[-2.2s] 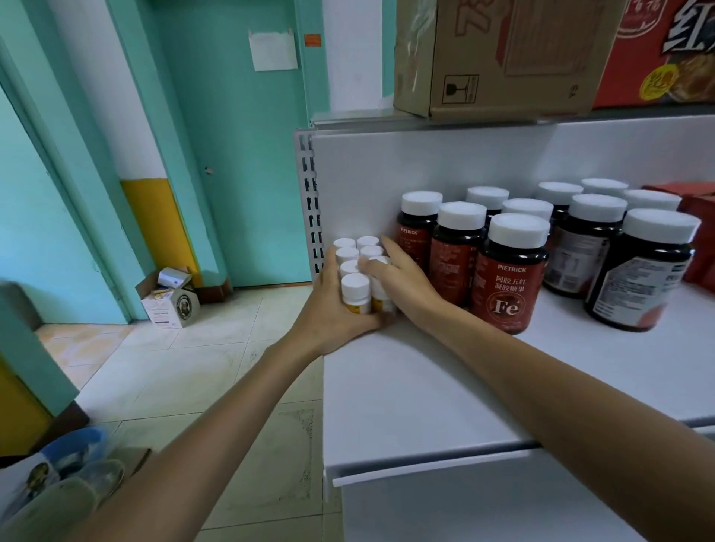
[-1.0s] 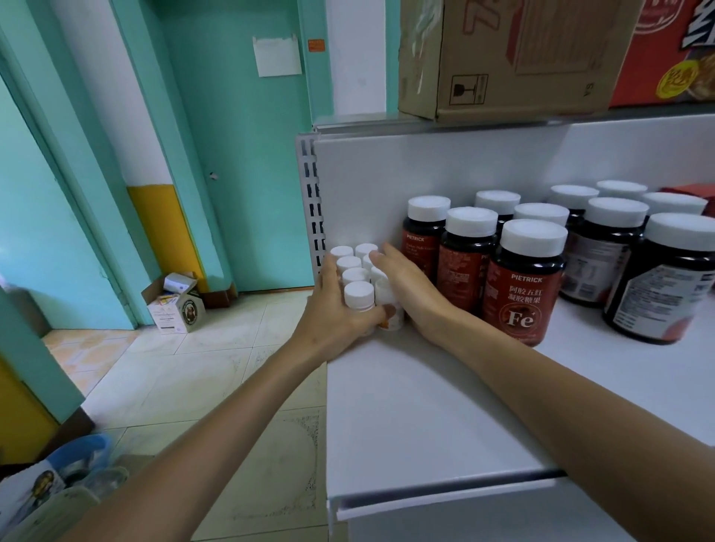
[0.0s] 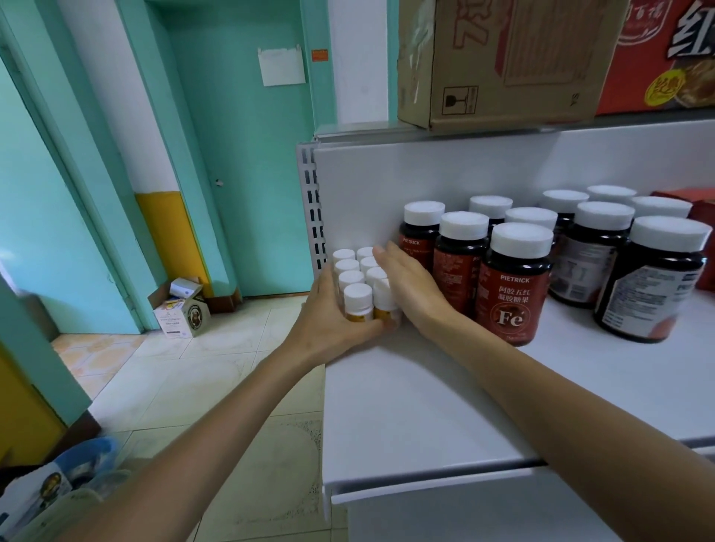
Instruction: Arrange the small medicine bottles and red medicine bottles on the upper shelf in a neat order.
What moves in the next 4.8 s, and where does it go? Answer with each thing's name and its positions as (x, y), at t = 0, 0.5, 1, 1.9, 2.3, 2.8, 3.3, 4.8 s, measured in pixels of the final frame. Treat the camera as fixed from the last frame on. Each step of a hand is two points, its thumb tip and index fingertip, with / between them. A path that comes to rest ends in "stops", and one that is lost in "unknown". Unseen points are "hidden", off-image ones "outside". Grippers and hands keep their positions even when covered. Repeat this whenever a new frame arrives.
red-label Fe bottle: (514, 285) (514, 285) (492, 291) (484, 292) (485, 288) (476, 293) (449, 292) (484, 293)
red-label Fe bottle: (531, 218) (529, 235) (528, 253) (504, 259) (508, 247) (514, 263) (501, 261) (510, 262)
left hand: (406, 321)/(360, 264) (489, 271)/(417, 200) (571, 263)/(470, 237) (474, 216)/(424, 222) (562, 294)/(440, 223) (526, 314)/(461, 233) (504, 306)/(443, 243) (549, 307)/(448, 241)
right hand: (375, 245)/(367, 251) (517, 206)/(505, 180) (544, 247)/(546, 233) (533, 217)/(497, 222) (521, 232)/(511, 212) (496, 246)/(491, 217) (480, 248)/(495, 223) (501, 243)/(501, 220)

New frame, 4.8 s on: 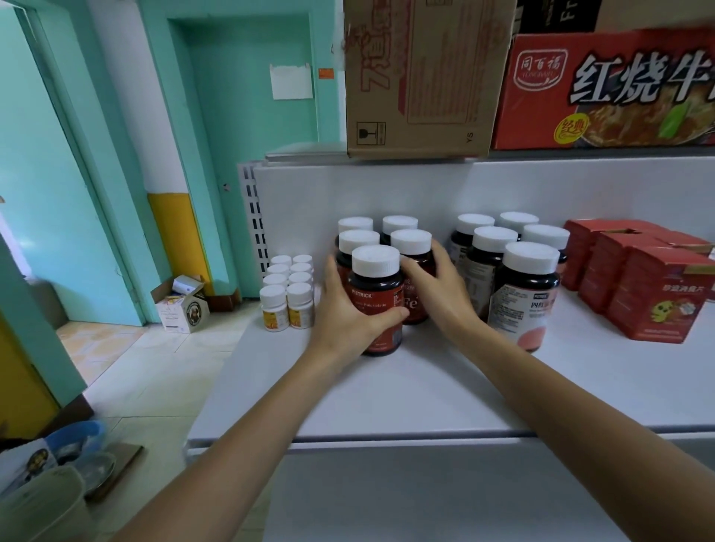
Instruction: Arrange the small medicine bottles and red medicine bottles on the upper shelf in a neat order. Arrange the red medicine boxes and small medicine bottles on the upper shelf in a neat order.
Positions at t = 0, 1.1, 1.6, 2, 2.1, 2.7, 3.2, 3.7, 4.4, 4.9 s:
dark bottle with pink and white label: (549, 245) (549, 245) (552, 270) (544, 270) (542, 271) stops
left hand: (414, 314)/(355, 253) (552, 301)/(498, 216) (567, 313)/(500, 256) (540, 313)/(497, 255) (541, 312)/(497, 254) (556, 287)/(474, 213) (708, 285)/(602, 218) (683, 277)/(576, 236) (677, 283)/(630, 253) (681, 305)/(627, 256)
right hand: (395, 258)/(403, 238) (555, 248)/(568, 182) (528, 279)/(536, 239) (523, 281)/(533, 241) (523, 282)/(532, 242) (547, 268)/(586, 199) (706, 213)/outside (666, 234)/(647, 229) (664, 229)/(626, 235) (665, 226)/(632, 232)

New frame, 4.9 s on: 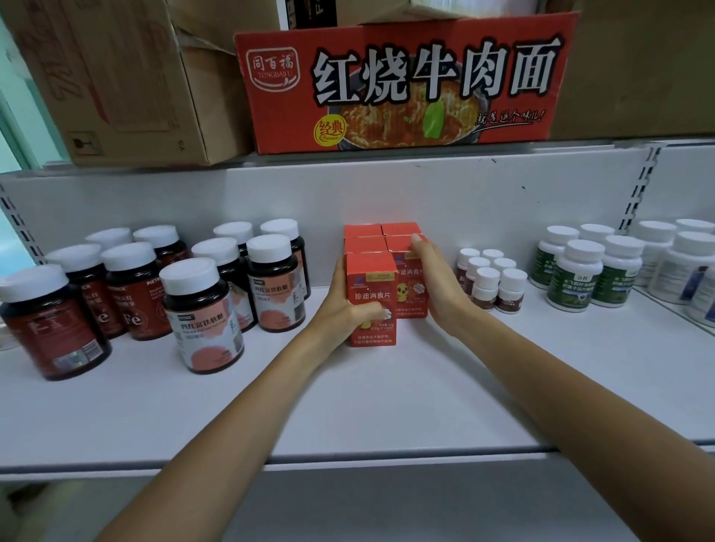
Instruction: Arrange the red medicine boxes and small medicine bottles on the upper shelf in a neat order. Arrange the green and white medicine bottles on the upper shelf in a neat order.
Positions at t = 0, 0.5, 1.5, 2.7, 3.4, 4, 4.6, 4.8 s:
left hand: (389, 320)/(374, 265) (396, 308)/(366, 255) (386, 268)/(318, 227) (514, 299)/(470, 266) (519, 300)/(479, 262) (553, 303)/(508, 243) (625, 322)/(580, 253) (610, 303)/(565, 252)
right hand: (407, 234)/(397, 238) (407, 238)/(395, 243) (430, 218)/(433, 214) (499, 247)/(484, 256) (487, 260)/(486, 258) (543, 237)/(553, 188) (615, 274)/(642, 221) (602, 277)/(617, 245)

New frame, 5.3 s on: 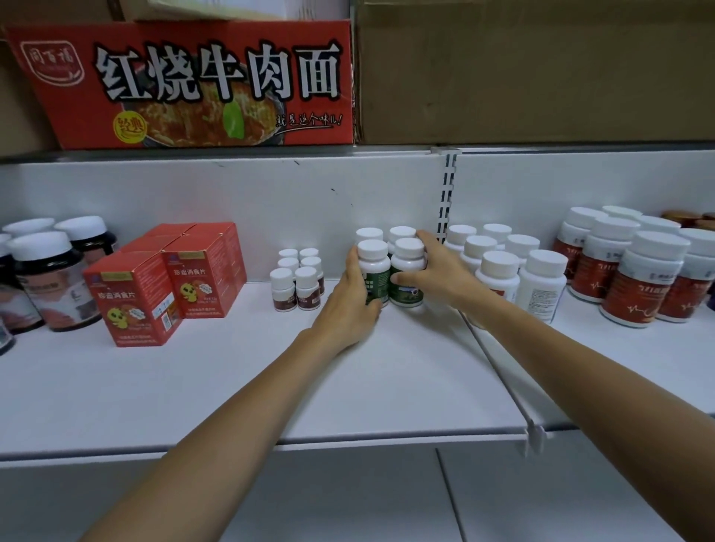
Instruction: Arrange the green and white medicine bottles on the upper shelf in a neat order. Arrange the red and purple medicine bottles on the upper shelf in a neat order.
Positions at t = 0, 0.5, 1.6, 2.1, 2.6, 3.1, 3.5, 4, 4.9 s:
blue-label white bottle: (497, 279) (497, 279) (489, 287) (485, 284) (483, 285) (487, 286) (492, 288) stops
left hand: (378, 299)/(354, 242) (386, 302)/(356, 247) (513, 311)/(473, 265) (524, 312)/(474, 264) (504, 311)/(470, 257) (531, 309)/(467, 255) (542, 294)/(496, 234) (679, 310)/(628, 247) (638, 296)/(611, 252)
right hand: (388, 280)/(401, 242) (390, 275)/(413, 229) (526, 312)/(525, 265) (511, 307)/(517, 263) (514, 303)/(513, 259) (514, 303)/(515, 259) (556, 300)/(578, 245) outside (659, 290)/(645, 250)

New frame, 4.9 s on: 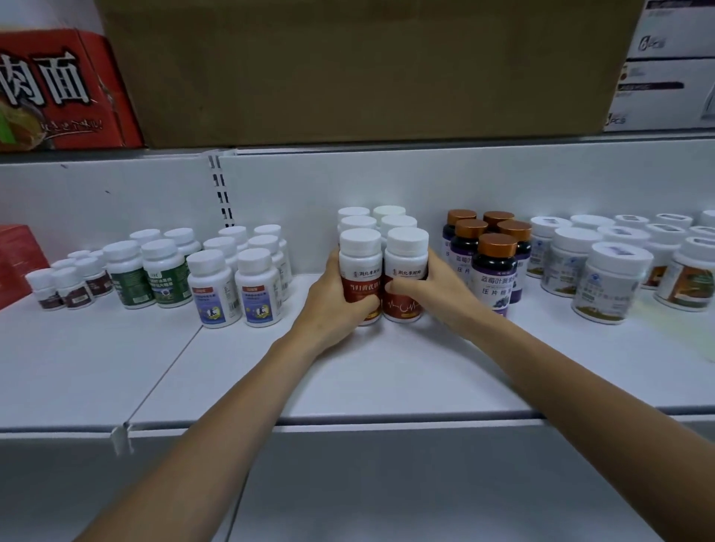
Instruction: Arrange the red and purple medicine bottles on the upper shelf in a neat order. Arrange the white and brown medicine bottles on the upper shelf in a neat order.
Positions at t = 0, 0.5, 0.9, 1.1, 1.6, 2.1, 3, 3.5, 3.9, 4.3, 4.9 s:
left hand: (372, 297)/(356, 252) (382, 296)/(341, 238) (385, 309)/(344, 233) (442, 323)/(426, 254) (521, 291)/(458, 243) (503, 281)/(475, 242) (522, 284)/(470, 233) (523, 287)/(447, 228) (542, 283)/(500, 227) (668, 300)/(609, 231) (622, 286)/(569, 237)
right hand: (386, 290)/(390, 250) (379, 289)/(422, 242) (438, 290)/(449, 256) (499, 282)/(501, 260) (520, 278)/(534, 240) (491, 269)/(500, 229) (490, 272)/(497, 237) (528, 278)/(534, 224) (588, 276)/(589, 222) (684, 261)/(694, 227) (622, 268)/(624, 254)

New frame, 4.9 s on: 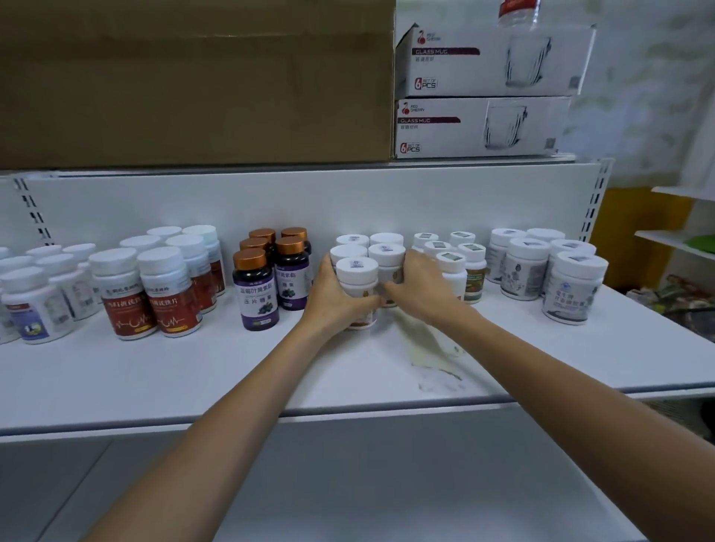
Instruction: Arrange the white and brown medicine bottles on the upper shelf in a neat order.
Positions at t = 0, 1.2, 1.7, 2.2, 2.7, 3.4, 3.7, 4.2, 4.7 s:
bunch of white bottles with brown-green labels: (452, 263) (452, 263) (452, 263) (452, 263) (453, 268) (452, 269) (451, 270) (453, 271) (471, 270)
left hand: (383, 299)/(350, 254) (388, 296)/(347, 258) (368, 308)/(324, 255) (416, 312)/(403, 268) (478, 305)/(444, 268) (487, 297)/(448, 253) (475, 296)/(452, 262) (469, 297)/(439, 260) (474, 297)/(437, 253)
right hand: (386, 282)/(397, 269) (364, 289)/(389, 264) (397, 314)/(402, 280) (473, 304)/(480, 269) (478, 294)/(482, 264) (459, 291)/(449, 263) (464, 291)/(461, 258) (463, 288)/(460, 252) (481, 287)/(491, 233)

